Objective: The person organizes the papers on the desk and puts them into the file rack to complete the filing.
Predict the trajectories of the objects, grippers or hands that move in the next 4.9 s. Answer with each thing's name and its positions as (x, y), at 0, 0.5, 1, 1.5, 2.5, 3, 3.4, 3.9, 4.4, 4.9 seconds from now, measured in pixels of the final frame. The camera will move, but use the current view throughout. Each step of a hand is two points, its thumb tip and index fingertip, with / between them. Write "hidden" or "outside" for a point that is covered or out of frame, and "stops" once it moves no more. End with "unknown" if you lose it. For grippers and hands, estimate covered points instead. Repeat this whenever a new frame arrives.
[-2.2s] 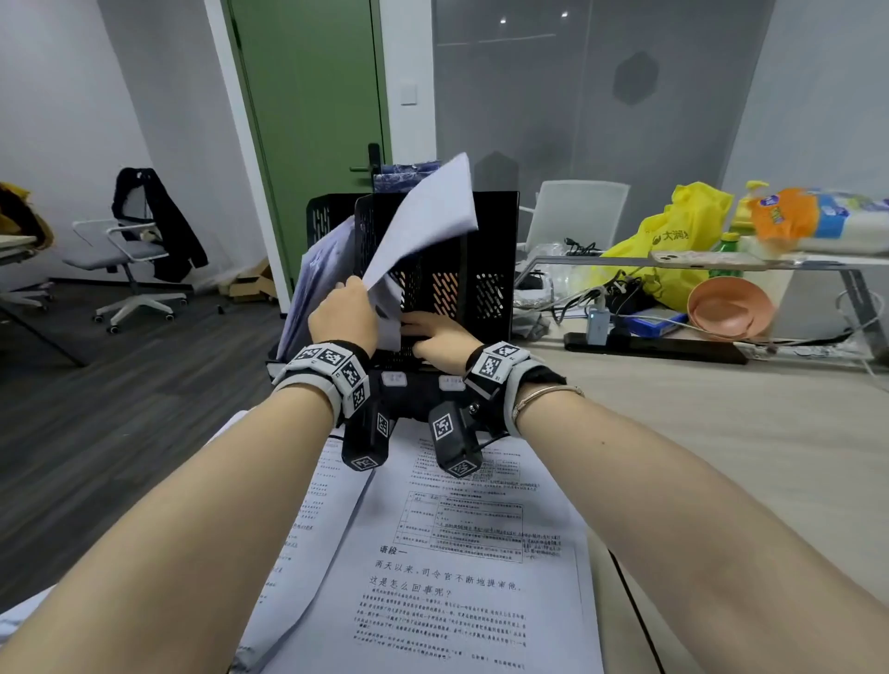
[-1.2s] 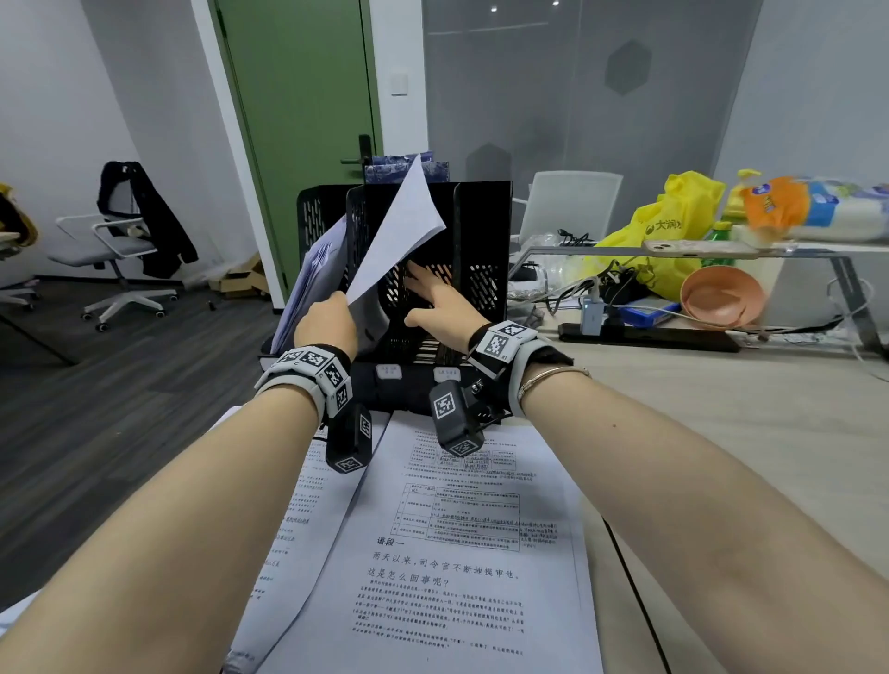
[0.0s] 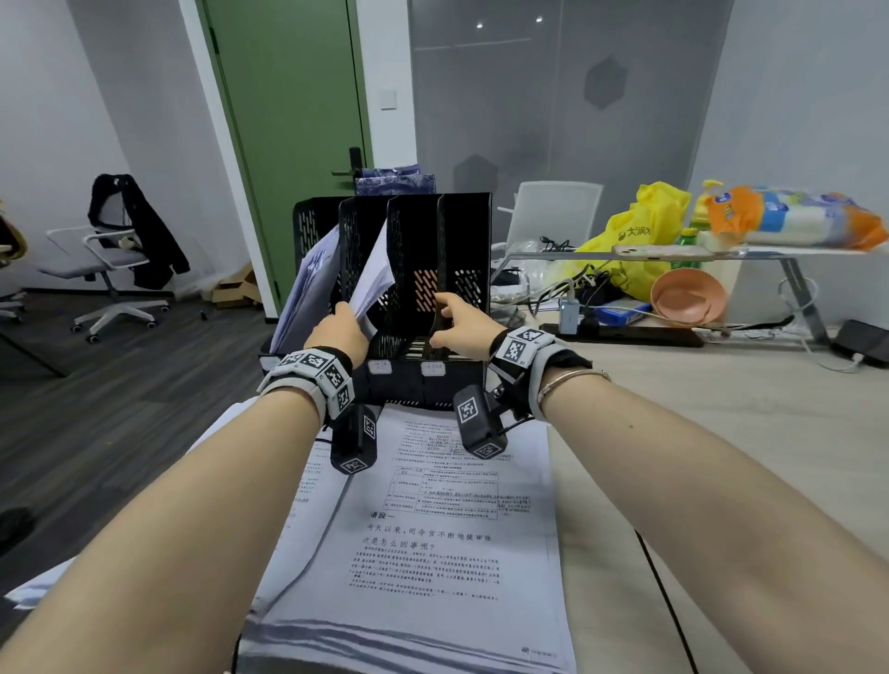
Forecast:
paper stack with printed tables: (433, 511) (433, 511) (433, 511) (454, 520) (542, 431) (668, 349) (694, 359) (695, 360) (696, 360) (696, 347)
left hand: (352, 330)/(345, 324) (369, 377)/(354, 387) (394, 483)/(363, 455) (403, 509)/(376, 494) (474, 453)/(436, 460) (576, 371)/(566, 362) (609, 376)/(585, 357) (614, 378)/(589, 374) (610, 369)/(587, 348) (604, 366)/(593, 344)
right hand: (431, 341)/(438, 295) (492, 376)/(500, 363) (545, 501)/(573, 494) (533, 523)/(548, 525) (637, 464)/(623, 435) (776, 390)/(770, 357) (794, 388)/(832, 346) (807, 373)/(815, 355) (802, 361)/(825, 328) (793, 360)/(795, 339)

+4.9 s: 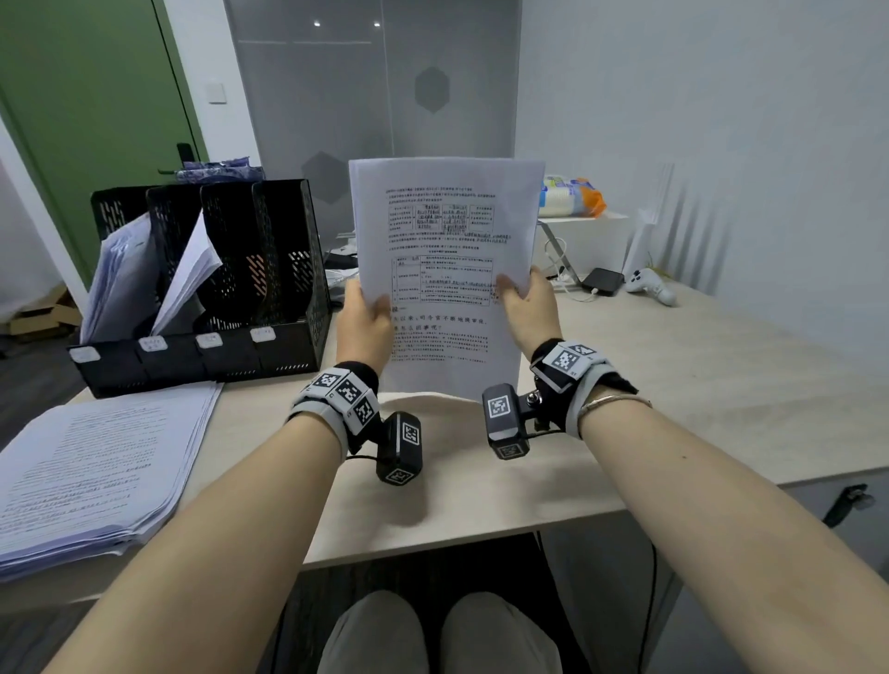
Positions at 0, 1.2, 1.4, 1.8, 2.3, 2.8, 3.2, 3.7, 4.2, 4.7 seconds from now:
paper stack with printed tables: (444, 278) (429, 262) (411, 259) (376, 272) (262, 231) (195, 228) (201, 208) (182, 188) (167, 190) (203, 199)
left hand: (381, 299)/(375, 285) (371, 291)/(381, 289) (358, 287)/(366, 295) (326, 308)/(342, 317) (232, 274)/(254, 277) (171, 258)/(190, 272) (180, 236)/(185, 250) (164, 222)/(169, 236) (151, 232)/(156, 248) (189, 237)/(189, 251)
right hand: (499, 278)/(505, 266) (497, 270)/(492, 262) (478, 262)/(472, 250) (435, 264)/(431, 257) (305, 281)/(320, 258) (231, 289)/(247, 283) (232, 277)/(232, 276) (207, 265)/(215, 262) (192, 270)/(203, 266) (212, 284)/(226, 275)

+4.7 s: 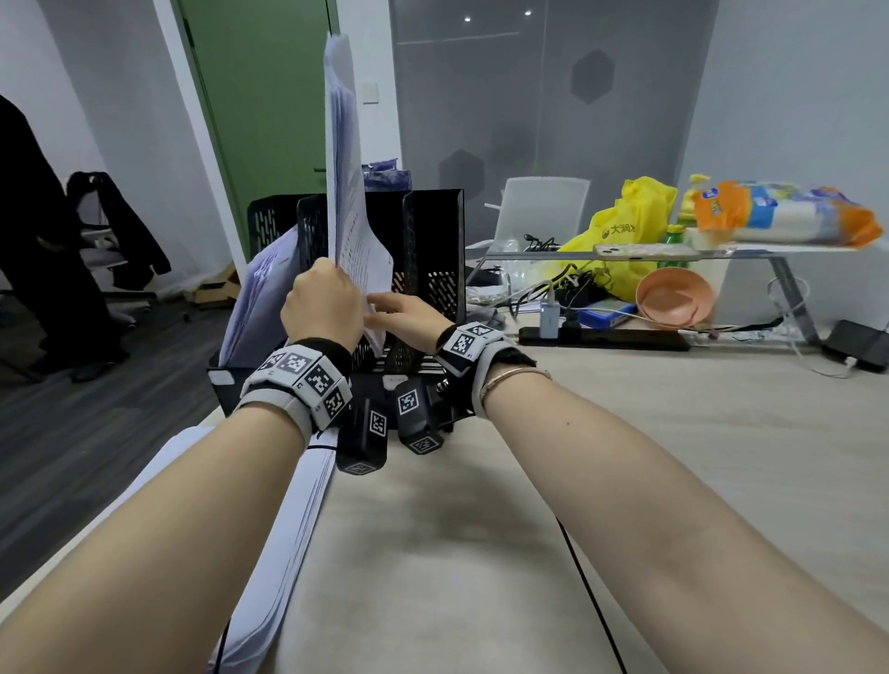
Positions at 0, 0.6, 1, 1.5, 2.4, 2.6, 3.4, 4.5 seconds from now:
paper stack with printed tables: (351, 215) (389, 276) (387, 284) (357, 334) stops
paper stack with dense text: (271, 535) (271, 535) (271, 535) (271, 535) (271, 535) (221, 539) (292, 540) (485, 357)
left hand: (332, 267)/(330, 280) (366, 335)/(359, 336) (363, 355)/(346, 347) (337, 349)/(324, 361) (159, 506)/(149, 510) (166, 540)/(146, 523) (191, 528)/(196, 484) (378, 401)/(359, 356)
right hand: (350, 322)/(365, 305) (385, 336)/(389, 321) (407, 342)/(396, 320) (416, 343)/(414, 318) (260, 583)/(293, 522) (270, 579)/(303, 533) (377, 561)/(388, 541) (590, 386)/(582, 367)

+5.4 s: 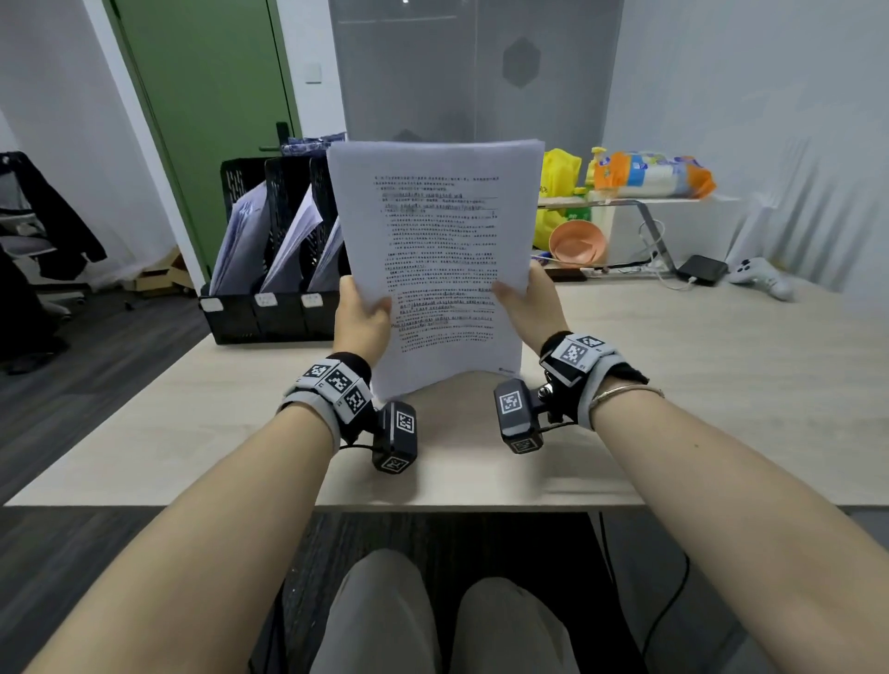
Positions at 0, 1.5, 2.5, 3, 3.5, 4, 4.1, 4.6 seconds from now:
paper stack with dense text: (439, 264) (429, 262) (457, 259) (447, 256) (368, 202) (328, 172) (335, 173) (374, 172)
left hand: (385, 295)/(369, 283) (384, 302)/(372, 283) (404, 283)/(401, 272) (418, 299)/(423, 304) (355, 249)/(367, 252) (312, 211)/(324, 227) (319, 207)/(329, 224) (355, 218)/(348, 220)
right hand: (491, 281)/(493, 271) (477, 297)/(472, 274) (525, 266)/(520, 258) (505, 247)/(499, 236) (413, 270)/(428, 245) (361, 254)/(372, 248) (359, 251)/(368, 244) (357, 238)/(364, 230)

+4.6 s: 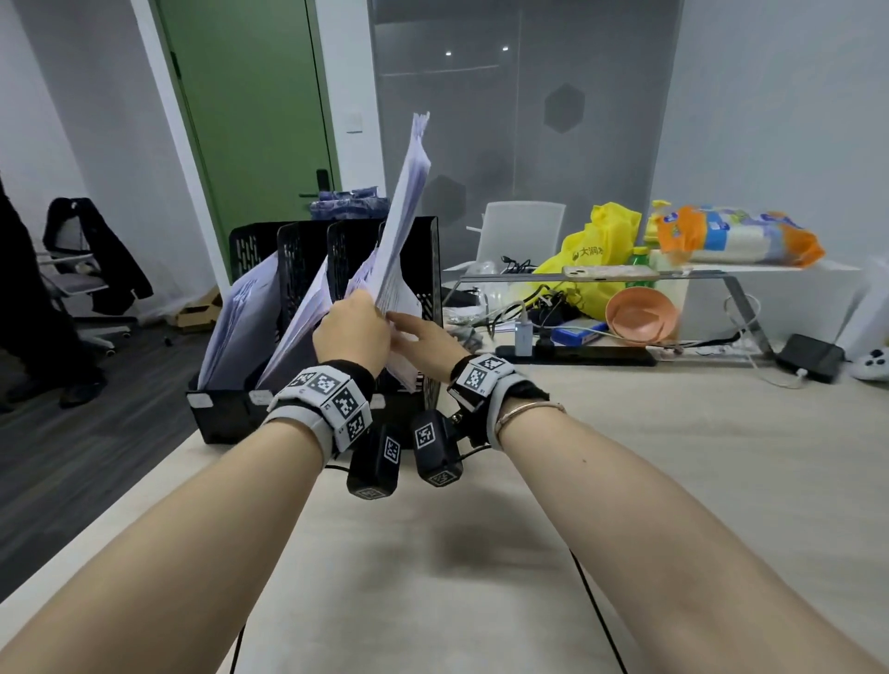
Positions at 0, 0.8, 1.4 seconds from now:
paper stack with dense text: (396, 257) (430, 281) (420, 302)
left hand: (371, 310)/(363, 309) (384, 358)/(381, 354) (400, 373)/(383, 363)
right hand: (373, 332)/(384, 314) (401, 364)/(415, 324) (431, 313)/(428, 319)

